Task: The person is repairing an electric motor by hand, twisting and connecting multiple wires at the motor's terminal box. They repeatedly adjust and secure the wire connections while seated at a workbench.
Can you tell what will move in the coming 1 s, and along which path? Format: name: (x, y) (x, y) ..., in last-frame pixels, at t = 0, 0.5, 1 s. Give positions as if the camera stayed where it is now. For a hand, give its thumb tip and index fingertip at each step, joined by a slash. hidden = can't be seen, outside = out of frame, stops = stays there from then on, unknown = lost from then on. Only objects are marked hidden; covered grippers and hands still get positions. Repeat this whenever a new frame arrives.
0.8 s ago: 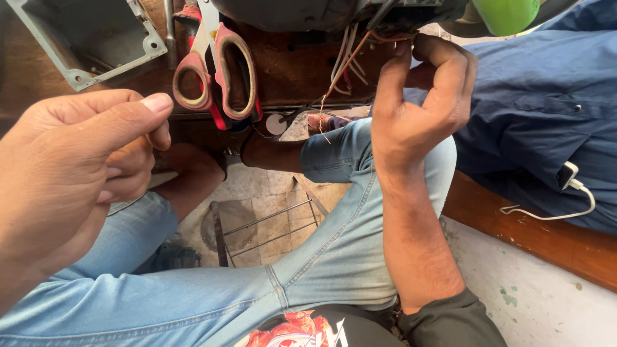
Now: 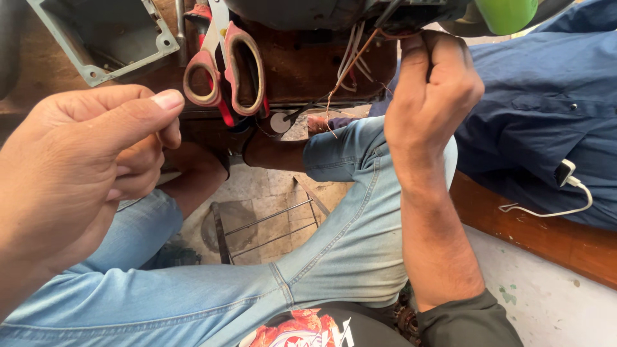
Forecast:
left hand: (165, 100)/(163, 143) (156, 102)/(153, 148) (251, 122)/(232, 123)
right hand: (415, 35)/(414, 34) (415, 33)/(415, 40) (415, 50)/(422, 48)

